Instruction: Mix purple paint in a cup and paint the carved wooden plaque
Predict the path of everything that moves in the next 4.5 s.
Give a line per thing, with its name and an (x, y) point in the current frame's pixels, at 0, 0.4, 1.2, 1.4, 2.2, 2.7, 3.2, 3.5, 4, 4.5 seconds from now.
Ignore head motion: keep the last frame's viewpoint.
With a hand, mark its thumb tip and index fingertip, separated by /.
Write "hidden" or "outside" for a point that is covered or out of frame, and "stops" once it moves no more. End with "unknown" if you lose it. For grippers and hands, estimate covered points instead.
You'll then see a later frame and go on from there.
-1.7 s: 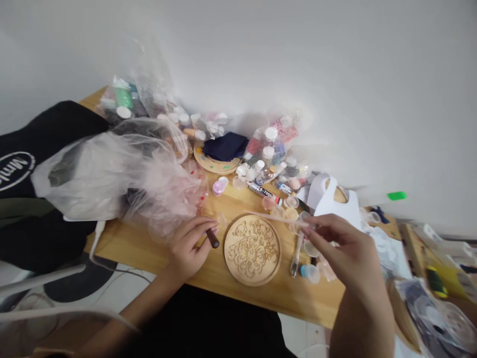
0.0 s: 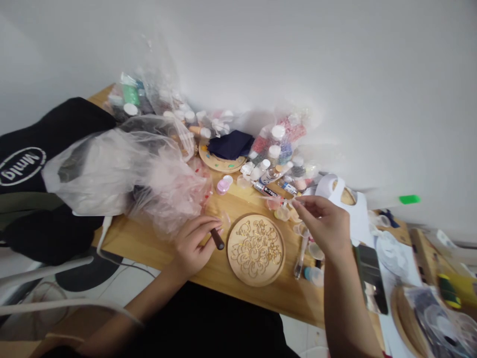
clear plastic pipette: (280, 199) (281, 199) (281, 202) (281, 202) (286, 199) (283, 181) (283, 178) (291, 197) (280, 202) (280, 202)
right hand: (294, 201)/(294, 203) (294, 202)/(294, 202) (295, 203)/(295, 206) (296, 203)/(295, 206) (301, 202)/(301, 202) (300, 182)/(300, 183) (302, 179)/(303, 180) (308, 199)/(311, 198) (294, 205)/(293, 204) (295, 203)/(292, 205)

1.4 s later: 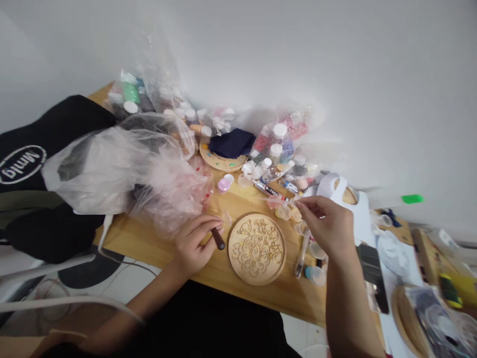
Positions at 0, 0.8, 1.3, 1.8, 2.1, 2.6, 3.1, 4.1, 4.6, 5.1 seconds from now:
clear plastic pipette: (282, 201) (288, 198) (284, 180) (285, 177) (292, 196) (282, 201) (281, 201) (286, 184) (281, 180) (287, 179)
right hand: (297, 202)/(296, 205) (303, 201)/(303, 201) (302, 181)/(302, 182) (304, 178)/(305, 179) (310, 199)/(312, 197) (295, 204)/(294, 203) (296, 203)/(294, 205) (305, 191)/(305, 187) (296, 181)/(294, 181) (304, 181)/(302, 182)

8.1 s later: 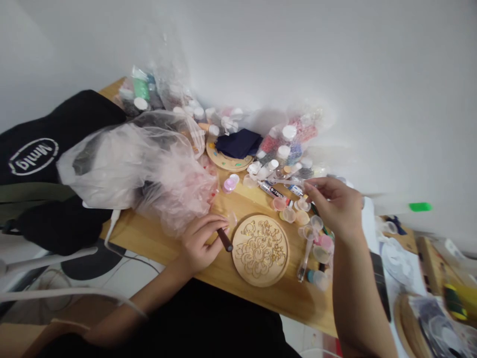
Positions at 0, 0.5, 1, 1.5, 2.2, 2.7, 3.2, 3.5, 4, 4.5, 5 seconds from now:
clear plastic pipette: (288, 182) (288, 182) (299, 181) (289, 195) (286, 196) (285, 196) (287, 196) (291, 188) (283, 181) (283, 181) (290, 200)
right hand: (303, 184)/(303, 184) (303, 184)/(302, 187) (319, 187)/(320, 183) (302, 197)/(302, 195) (299, 196)/(299, 200) (298, 197)/(298, 201) (300, 197)/(301, 200) (307, 190)/(310, 191) (296, 183)/(297, 183) (297, 181)/(297, 183) (304, 202)/(306, 199)

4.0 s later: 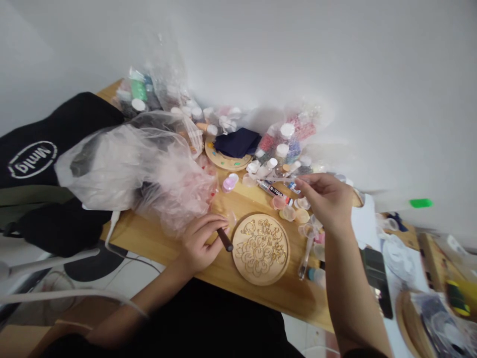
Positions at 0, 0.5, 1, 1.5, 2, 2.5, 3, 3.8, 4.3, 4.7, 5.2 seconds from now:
clear plastic pipette: (282, 179) (282, 179) (289, 199) (283, 199) (285, 199) (287, 197) (286, 182) (291, 179) (288, 193) (287, 195) (283, 192)
right hand: (295, 181)/(296, 181) (296, 179)/(296, 181) (303, 200)/(305, 197) (294, 200)/(294, 200) (296, 200)/(296, 203) (299, 199)/(301, 201) (301, 183)/(302, 184) (307, 183)/(309, 182) (301, 195)/(301, 194) (299, 195)/(299, 196) (297, 190)/(296, 195)

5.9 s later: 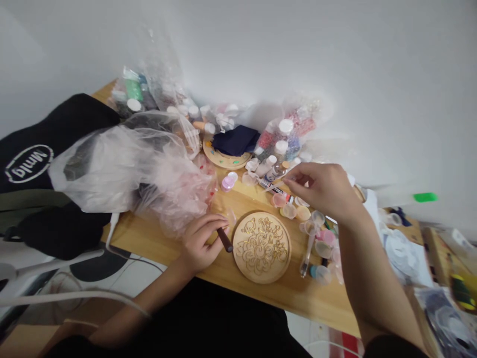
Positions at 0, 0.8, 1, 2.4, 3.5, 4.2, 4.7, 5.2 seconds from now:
clear plastic pipette: (276, 183) (289, 171) (286, 170) (277, 189) (270, 187) (275, 187) (283, 173) (277, 173)
right hand: (288, 180)/(288, 186) (307, 169)/(306, 169) (302, 166)/(301, 162) (292, 189)/(289, 189) (283, 184)/(281, 191) (287, 184)/(286, 188) (296, 170)/(296, 167) (290, 167)/(289, 171)

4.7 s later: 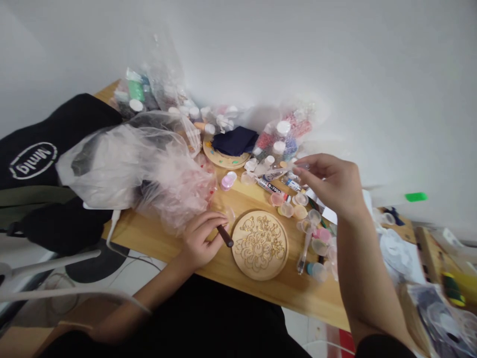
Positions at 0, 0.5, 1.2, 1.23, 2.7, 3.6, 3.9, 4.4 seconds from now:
clear plastic pipette: (280, 172) (275, 172) (283, 179) (283, 179) (276, 180) (274, 173) (277, 172) (285, 182)
right hand: (293, 169)/(293, 167) (287, 166)/(286, 170) (297, 178)/(298, 180) (296, 178)/(296, 181) (288, 177)/(289, 184) (287, 168)/(288, 171) (289, 167)/(292, 171) (297, 179)/(299, 182)

